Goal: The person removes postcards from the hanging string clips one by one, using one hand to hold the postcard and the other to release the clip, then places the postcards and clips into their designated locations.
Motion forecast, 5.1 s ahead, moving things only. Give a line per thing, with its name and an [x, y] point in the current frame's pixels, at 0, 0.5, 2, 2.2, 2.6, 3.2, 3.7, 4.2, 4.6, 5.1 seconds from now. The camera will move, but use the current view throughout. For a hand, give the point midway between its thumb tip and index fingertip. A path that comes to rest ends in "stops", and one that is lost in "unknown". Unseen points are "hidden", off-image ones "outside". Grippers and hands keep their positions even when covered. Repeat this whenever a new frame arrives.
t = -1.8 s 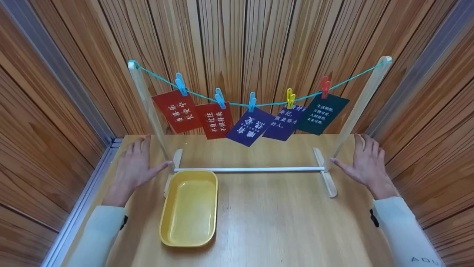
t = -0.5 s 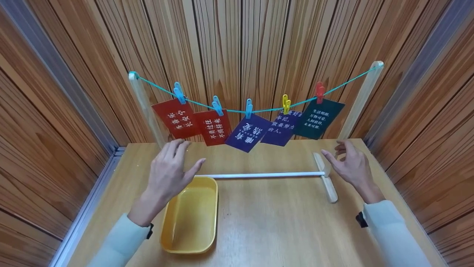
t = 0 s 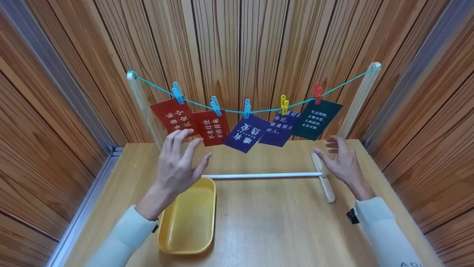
left hand: [210, 147] [235, 141] [284, 100] [290, 97] [301, 91] [316, 92] [322, 92] [323, 94] [324, 94] [327, 91]
right hand: [326, 144] [324, 139] [321, 127] stops

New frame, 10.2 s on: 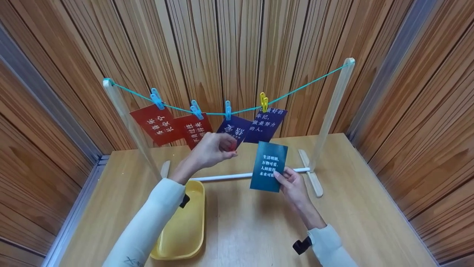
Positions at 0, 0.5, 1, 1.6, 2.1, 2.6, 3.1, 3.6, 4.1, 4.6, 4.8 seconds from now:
dark green postcard: [269, 167] [265, 174] [258, 182] [251, 194] [246, 206] [240, 212] [238, 214] stops
red clothespin: [233, 148] [223, 156] [213, 167] [202, 178] [198, 184] [196, 188] [194, 190] hidden hidden hidden hidden
left hand: [241, 151] [233, 160] [225, 169] [213, 182] [204, 192] [203, 196] [200, 196] [197, 196] [195, 196] stops
right hand: [279, 168] [274, 175] [267, 182] [260, 193] [253, 205] [248, 211] [244, 214] stops

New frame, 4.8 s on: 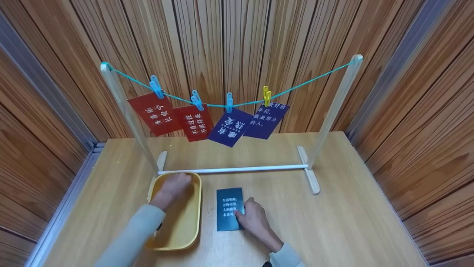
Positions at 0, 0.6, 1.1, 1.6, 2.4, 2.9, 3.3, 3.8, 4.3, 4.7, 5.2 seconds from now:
left hand: [189, 188] [189, 188] [188, 186] [190, 185] [189, 184] [197, 183] [208, 176] [223, 171] [228, 164] [233, 159] [240, 152]
right hand: [243, 211] [242, 211] [243, 211] [242, 210] [243, 209] [248, 206] [253, 197] [254, 192] [255, 182] [260, 177] [268, 170]

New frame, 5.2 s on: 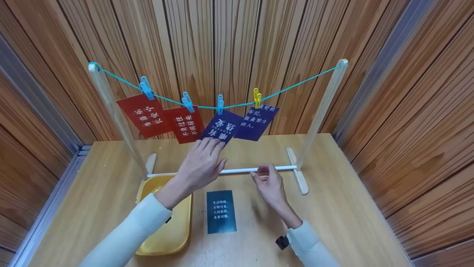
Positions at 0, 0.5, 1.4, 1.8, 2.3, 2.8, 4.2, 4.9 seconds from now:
left hand: [231, 154] [228, 139] [236, 120] [243, 111] [253, 103] [258, 100] [265, 94] [267, 97]
right hand: [258, 171] [257, 164] [261, 151] [262, 145] [262, 141] [262, 134] [265, 128] [266, 126]

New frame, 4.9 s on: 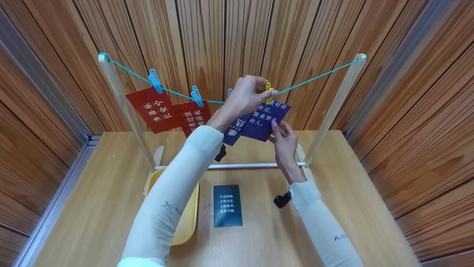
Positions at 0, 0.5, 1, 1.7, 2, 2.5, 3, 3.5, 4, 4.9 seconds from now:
purple postcard with three lines of text: [266, 121] [265, 122] [267, 123] [269, 126] [270, 126] [268, 130] [266, 133] [263, 136] [262, 140] [261, 146]
yellow clothespin: [269, 93] [267, 93] [269, 94] [272, 93] [272, 92] [273, 88] [269, 85] [265, 95] [258, 106] [248, 122]
left hand: [279, 91] [276, 90] [277, 88] [281, 86] [282, 85] [282, 82] [279, 80] [274, 89] [266, 100] [257, 119]
right hand: [276, 121] [276, 122] [279, 122] [282, 123] [283, 124] [282, 128] [279, 130] [277, 133] [275, 136] [274, 144]

